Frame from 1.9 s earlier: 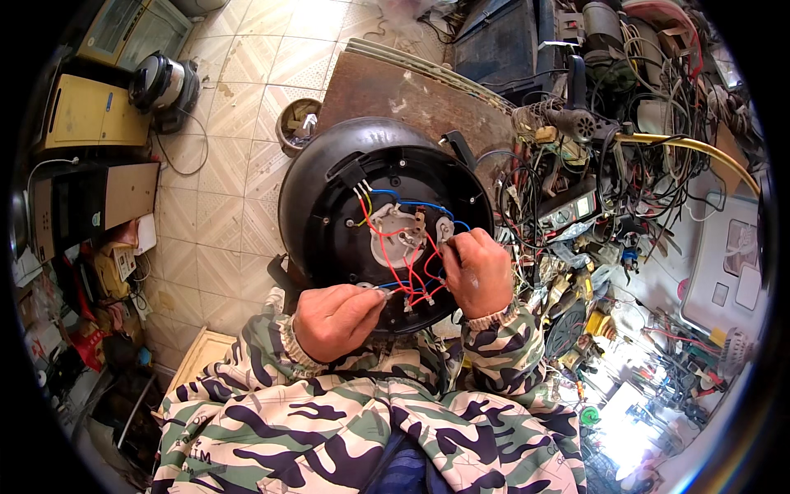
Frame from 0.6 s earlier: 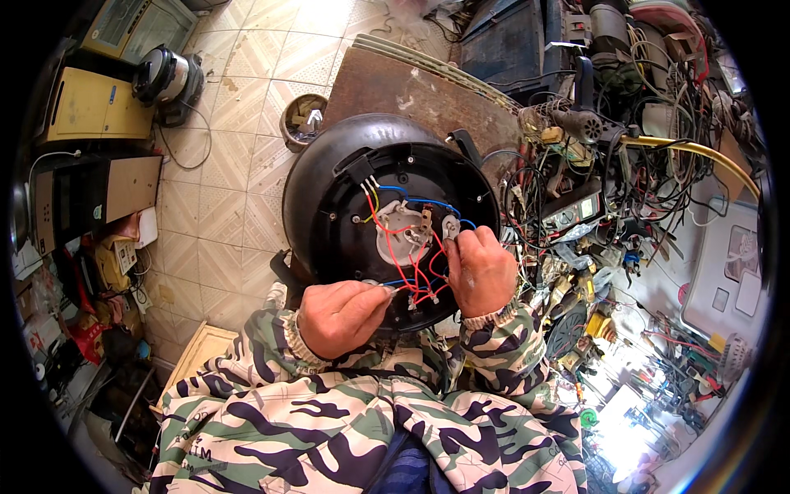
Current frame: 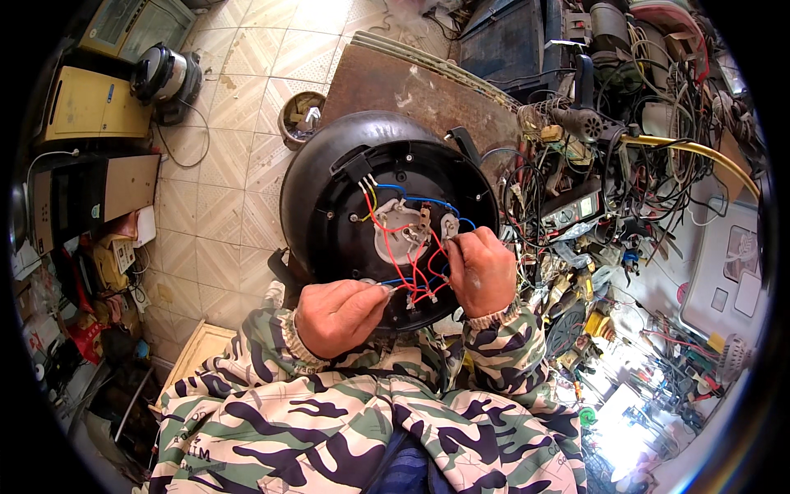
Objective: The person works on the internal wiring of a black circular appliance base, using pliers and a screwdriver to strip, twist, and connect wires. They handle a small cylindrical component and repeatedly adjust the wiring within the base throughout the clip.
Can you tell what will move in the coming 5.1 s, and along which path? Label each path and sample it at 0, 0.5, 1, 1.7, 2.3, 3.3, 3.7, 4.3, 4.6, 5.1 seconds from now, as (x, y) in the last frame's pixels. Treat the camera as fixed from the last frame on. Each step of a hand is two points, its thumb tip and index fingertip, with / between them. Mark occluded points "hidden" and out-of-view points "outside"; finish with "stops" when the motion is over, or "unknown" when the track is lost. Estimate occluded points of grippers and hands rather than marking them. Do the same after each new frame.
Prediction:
left hand: (381, 297)/(383, 289) (381, 298)/(383, 288) (385, 297)/(386, 288) (384, 298)/(388, 286) (386, 294)/(400, 269) (387, 285)/(389, 268) (385, 286)/(390, 266) (384, 290)/(387, 266) (384, 289)/(389, 271) (368, 269)/(371, 255)
right hand: (450, 243)/(458, 248) (442, 231)/(454, 231) (428, 220)/(443, 222) (406, 229)/(421, 233) (411, 229)/(422, 233) (403, 231)/(415, 235) (400, 233)/(414, 234) (406, 244)/(409, 234) (409, 243)/(415, 243) (458, 286)/(465, 281)

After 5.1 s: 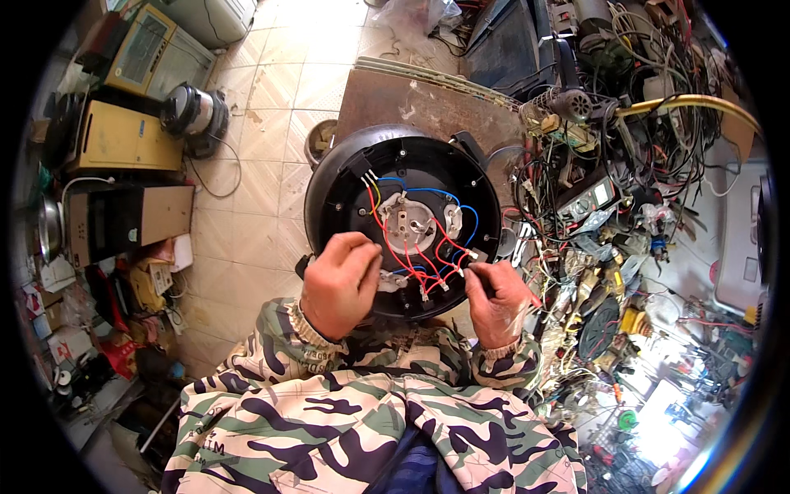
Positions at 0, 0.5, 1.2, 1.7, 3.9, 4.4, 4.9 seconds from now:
left hand: (376, 259)/(377, 245) (357, 227)/(360, 215) (362, 230)/(364, 220) stops
right hand: (467, 273)/(473, 268) (411, 232)/(415, 231) (392, 209)/(394, 207) (430, 210)/(431, 201) (452, 231)/(456, 235) (444, 228)/(455, 229) (447, 227)/(455, 225)

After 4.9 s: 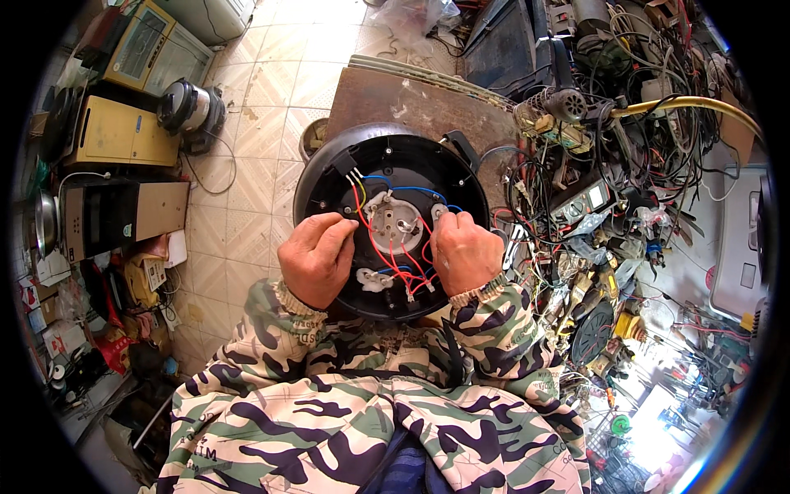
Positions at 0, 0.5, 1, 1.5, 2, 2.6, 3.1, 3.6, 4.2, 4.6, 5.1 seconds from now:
small grey cylindrical cup of screws: (498, 243) (498, 243) (498, 243) (498, 243) (498, 243) (498, 243) (498, 243) (498, 243) (475, 240) (497, 273) (504, 310)
right hand: (438, 228)/(446, 226) (439, 230)/(445, 227) (438, 227)/(443, 222) (430, 224)/(442, 228) (431, 229)/(441, 225) (431, 230)/(441, 230) (430, 228)/(438, 228) (476, 294)/(484, 299) (489, 241)/(498, 245) (517, 277)/(518, 273) (535, 345)/(556, 331)

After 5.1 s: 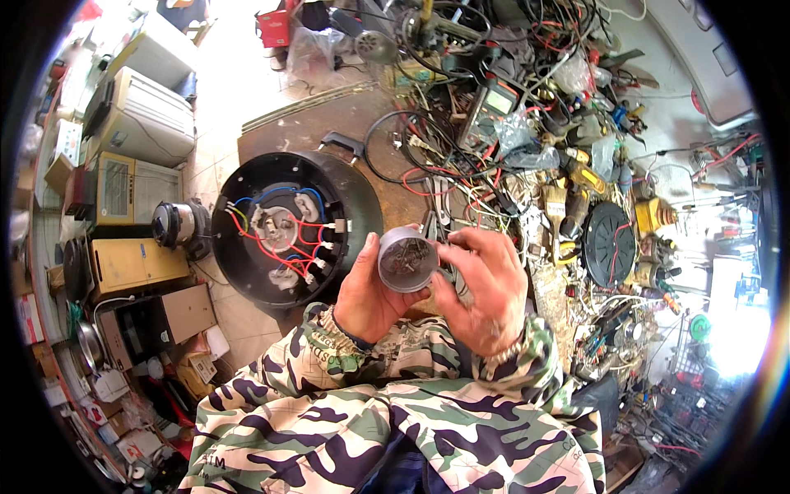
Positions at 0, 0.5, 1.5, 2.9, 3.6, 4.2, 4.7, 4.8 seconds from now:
small grey cylindrical cup of screws: (406, 259) (380, 257) (392, 269) (408, 212) (417, 209) (386, 214) stops
left hand: (367, 235)/(416, 232) (336, 241)/(386, 227) (367, 255)/(405, 248) (412, 232)/(396, 199) (418, 232)/(402, 203) (393, 275)/(406, 266) (333, 309)/(347, 312) (326, 312)/(339, 314)
right hand: (434, 279)/(440, 251) (395, 279)/(396, 252) (409, 266)/(398, 249) (415, 220)/(414, 208) (424, 216)/(425, 209) (408, 267)/(405, 259) (342, 319)/(337, 309) (333, 324)/(328, 312)

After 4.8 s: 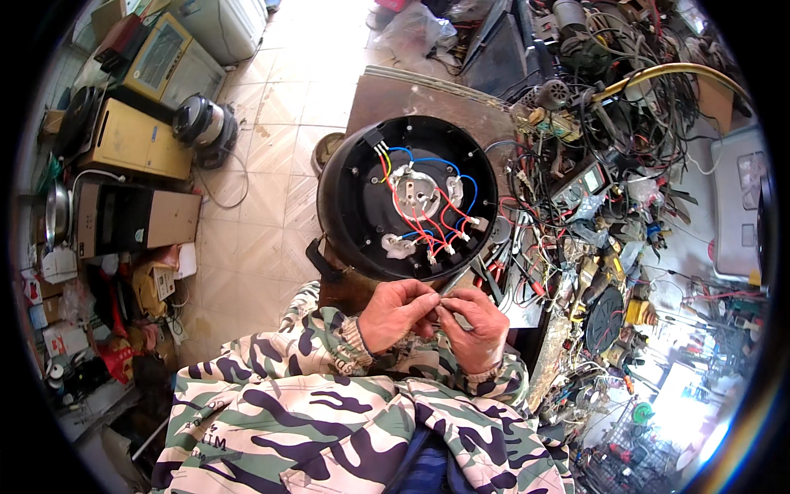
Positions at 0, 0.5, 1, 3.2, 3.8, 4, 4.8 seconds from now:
left hand: (433, 296)/(438, 301) (397, 288)/(407, 292) (371, 251)/(371, 237) stops
right hand: (439, 310)/(444, 298) (409, 302)/(410, 289) (415, 257)/(419, 251) (411, 261)/(415, 258) stops

